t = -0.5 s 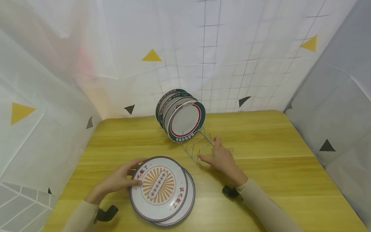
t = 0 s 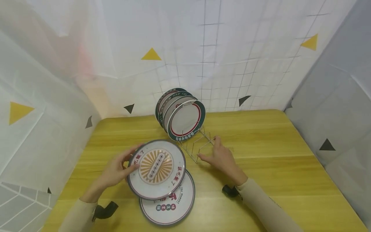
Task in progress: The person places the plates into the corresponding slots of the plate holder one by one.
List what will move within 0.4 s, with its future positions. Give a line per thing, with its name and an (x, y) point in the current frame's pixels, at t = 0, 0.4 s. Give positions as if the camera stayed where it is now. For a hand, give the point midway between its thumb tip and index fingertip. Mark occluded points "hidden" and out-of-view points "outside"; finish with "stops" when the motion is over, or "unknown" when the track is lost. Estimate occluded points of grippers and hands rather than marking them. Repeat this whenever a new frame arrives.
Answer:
white plate with orange sunburst: (157, 169) (168, 111)
left hand: (145, 155) (153, 108)

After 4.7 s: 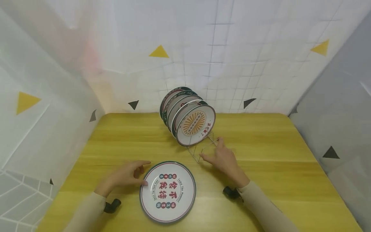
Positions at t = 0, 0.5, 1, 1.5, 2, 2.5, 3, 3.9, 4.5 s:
white plate with red Chinese characters: (168, 192) (168, 191) (168, 191) (169, 191) (166, 183) (160, 143) (180, 119) (200, 124) (202, 130)
left hand: (153, 172) (158, 175) (158, 175) (159, 175) (156, 163) (144, 138) (166, 114) (189, 117) (197, 124)

